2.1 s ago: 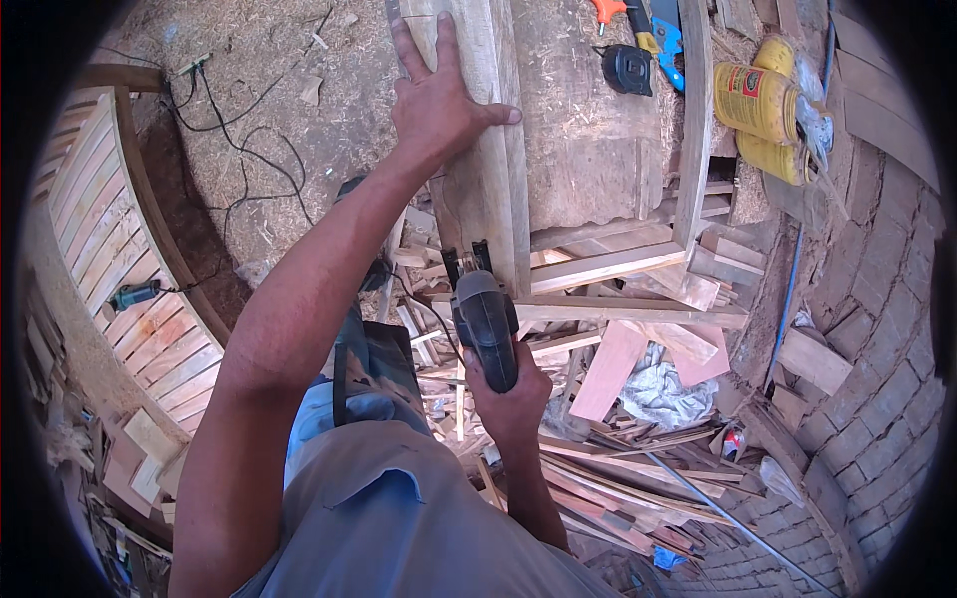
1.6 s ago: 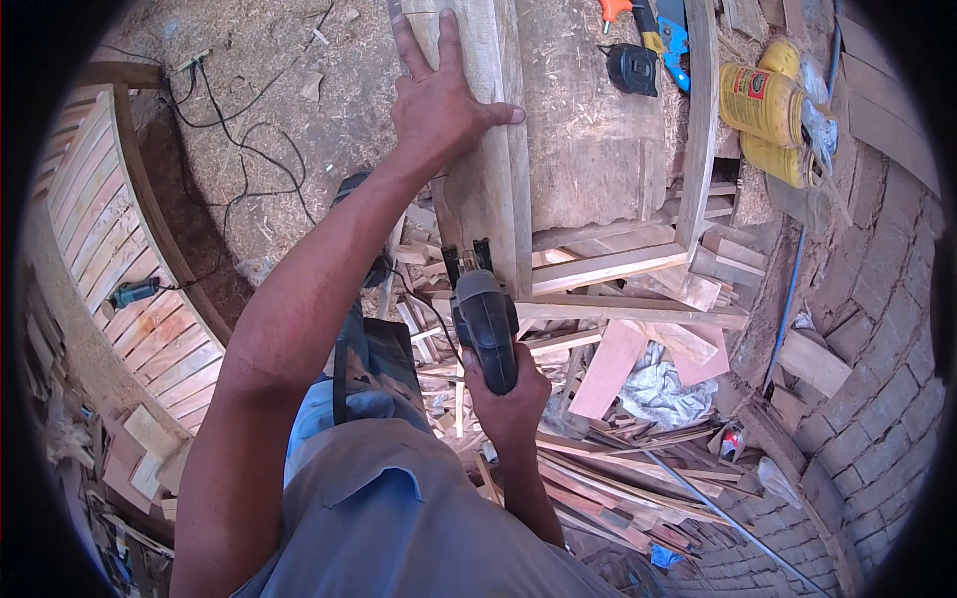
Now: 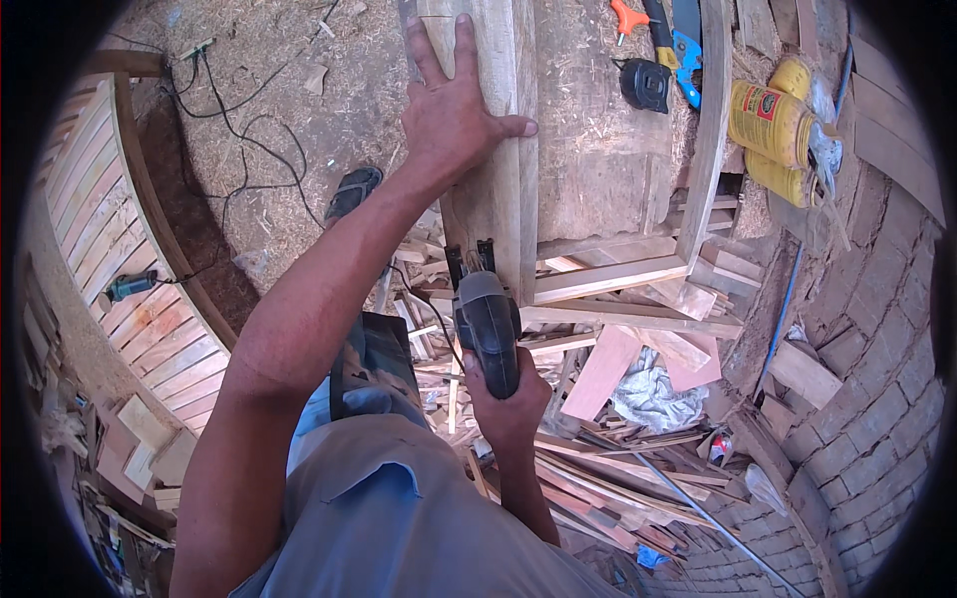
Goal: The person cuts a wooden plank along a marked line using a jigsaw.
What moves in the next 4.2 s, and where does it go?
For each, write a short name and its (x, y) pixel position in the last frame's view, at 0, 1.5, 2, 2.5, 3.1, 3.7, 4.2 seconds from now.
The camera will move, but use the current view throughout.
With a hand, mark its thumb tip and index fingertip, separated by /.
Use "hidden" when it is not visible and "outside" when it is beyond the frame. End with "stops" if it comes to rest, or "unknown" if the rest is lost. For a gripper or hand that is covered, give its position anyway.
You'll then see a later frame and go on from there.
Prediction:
black and grey jigsaw: (486, 318) (471, 311) (468, 309) (473, 308) (480, 307) (489, 303) (495, 297)
right hand: (468, 357)/(492, 349) (448, 352)/(481, 341) (442, 354)/(487, 331) (446, 354)/(494, 327) (462, 348)/(489, 338) (475, 345)/(501, 336) (484, 338)/(514, 326)

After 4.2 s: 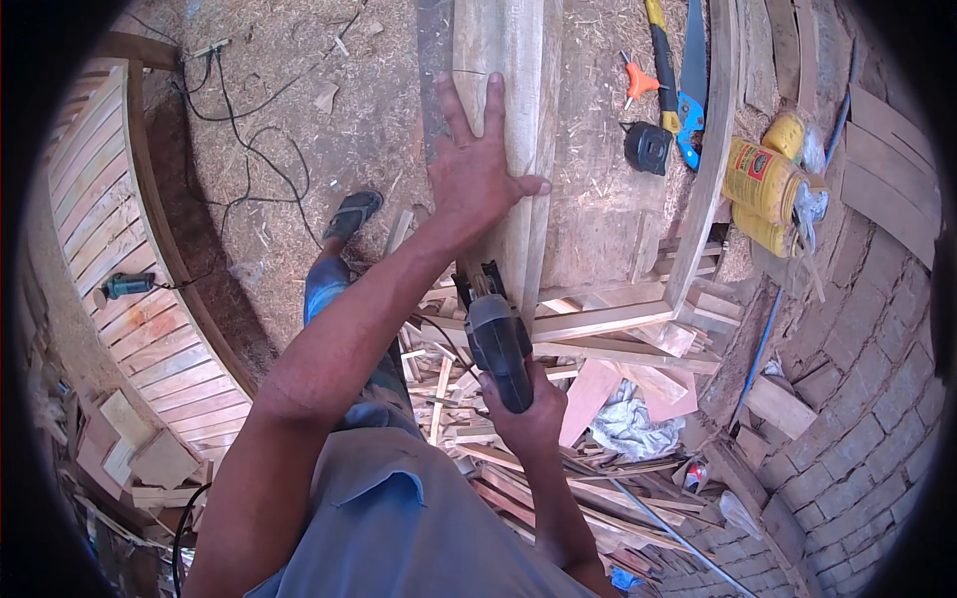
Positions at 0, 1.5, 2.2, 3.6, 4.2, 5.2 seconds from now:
black and grey jigsaw: (496, 339) (502, 331) (498, 327) (482, 319) (456, 323) hidden
left hand: (544, 186)/(490, 76) (540, 187)/(499, 77) (541, 188)/(498, 76) (517, 122)/(460, 92) (502, 117)/(457, 102) (831, 411)/(781, 348)
right hand: (485, 376)/(512, 366) (490, 372)/(528, 333) (483, 369)/(525, 338) (463, 360)/(500, 338) (439, 369)/(477, 356) (402, 379)/(455, 349)

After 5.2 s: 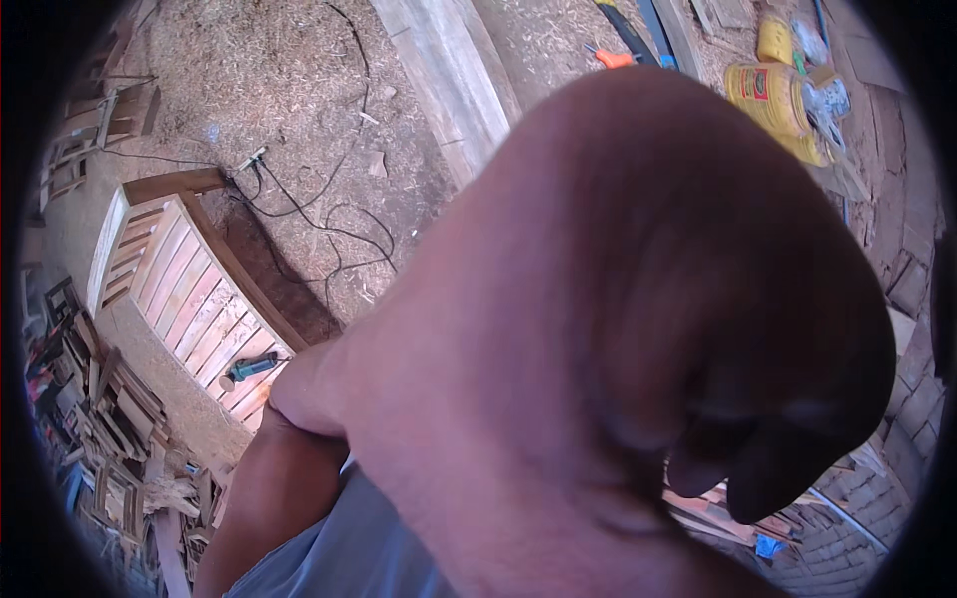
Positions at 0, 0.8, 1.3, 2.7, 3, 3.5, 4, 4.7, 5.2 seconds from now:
black and grey jigsaw: hidden (522, 336) (534, 335) (541, 334) (537, 332) (532, 332) (527, 332) (523, 328) (517, 328)
left hand: (731, 336)/(694, 293) (517, 87)/(448, 35) (529, 75)/(453, 27) (481, 69)/(469, 84) (480, 70)/(466, 84) (478, 71)/(463, 83) (476, 71)/(460, 83) stops
right hand: (512, 380)/(551, 346) (493, 374)/(537, 358) (517, 375)/(557, 346) (529, 368)/(555, 350) (525, 365)/(549, 352) (520, 364)/(543, 353) (514, 364)/(537, 353) (503, 359)/(527, 355) (496, 358)/(517, 353)

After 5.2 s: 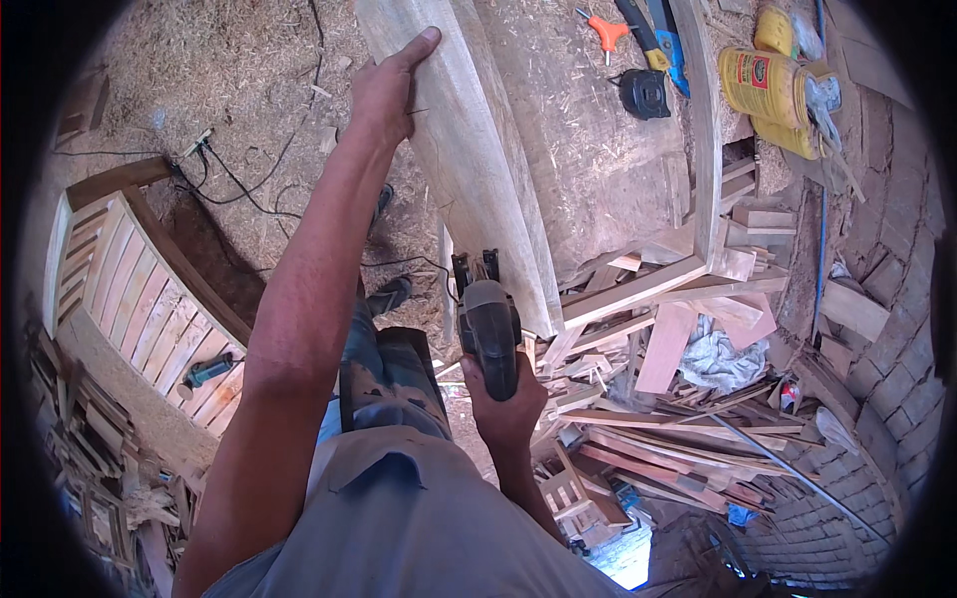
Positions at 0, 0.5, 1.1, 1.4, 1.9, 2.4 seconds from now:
black and grey jigsaw: (489, 326) (474, 324) (456, 319) (459, 314) (467, 384) (462, 457)
left hand: (440, 38)/(423, 49) (428, 33)/(417, 44) (419, 30)/(407, 40) (416, 29)/(408, 40) (431, 112)/(402, 124) (365, 184)/(344, 181)
right hand: (468, 361)/(490, 353) (449, 359)/(473, 349) (419, 350)/(454, 343) (421, 344)/(452, 340) (453, 407)/(467, 392) (470, 451)/(469, 441)

